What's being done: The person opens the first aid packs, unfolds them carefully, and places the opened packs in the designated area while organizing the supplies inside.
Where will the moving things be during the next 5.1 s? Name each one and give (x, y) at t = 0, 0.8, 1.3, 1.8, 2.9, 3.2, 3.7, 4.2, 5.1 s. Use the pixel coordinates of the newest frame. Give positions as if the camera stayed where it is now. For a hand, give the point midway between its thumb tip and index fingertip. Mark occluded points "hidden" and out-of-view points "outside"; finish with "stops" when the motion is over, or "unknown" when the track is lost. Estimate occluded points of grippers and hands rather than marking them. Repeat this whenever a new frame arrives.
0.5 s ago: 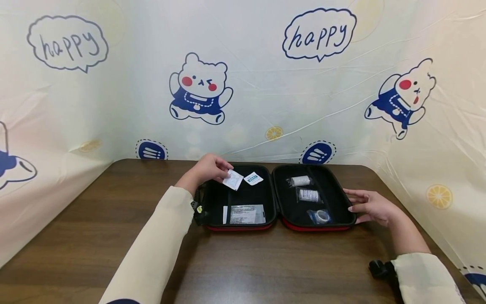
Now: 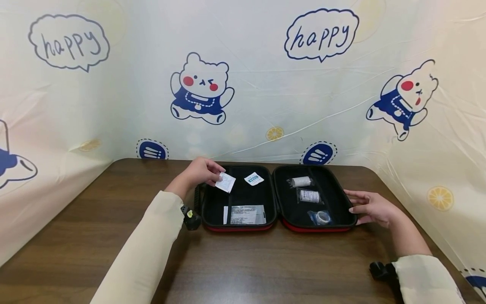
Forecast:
small white square packet: (225, 182) (218, 190) (226, 191) (233, 193) (237, 199) stops
left hand: (216, 176) (209, 185) (216, 186) (222, 188) (221, 189) (223, 186) (236, 175) (247, 175) (248, 179)

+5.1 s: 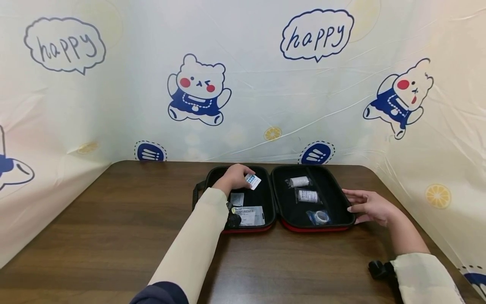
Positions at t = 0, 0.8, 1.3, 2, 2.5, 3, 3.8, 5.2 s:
white packet with blue print: (253, 181) (240, 178) (236, 178) (222, 181) (215, 181) (220, 182) (229, 183) (235, 183)
left hand: (246, 180) (232, 176) (226, 175) (212, 178) (205, 179) (211, 179) (218, 180) (221, 180)

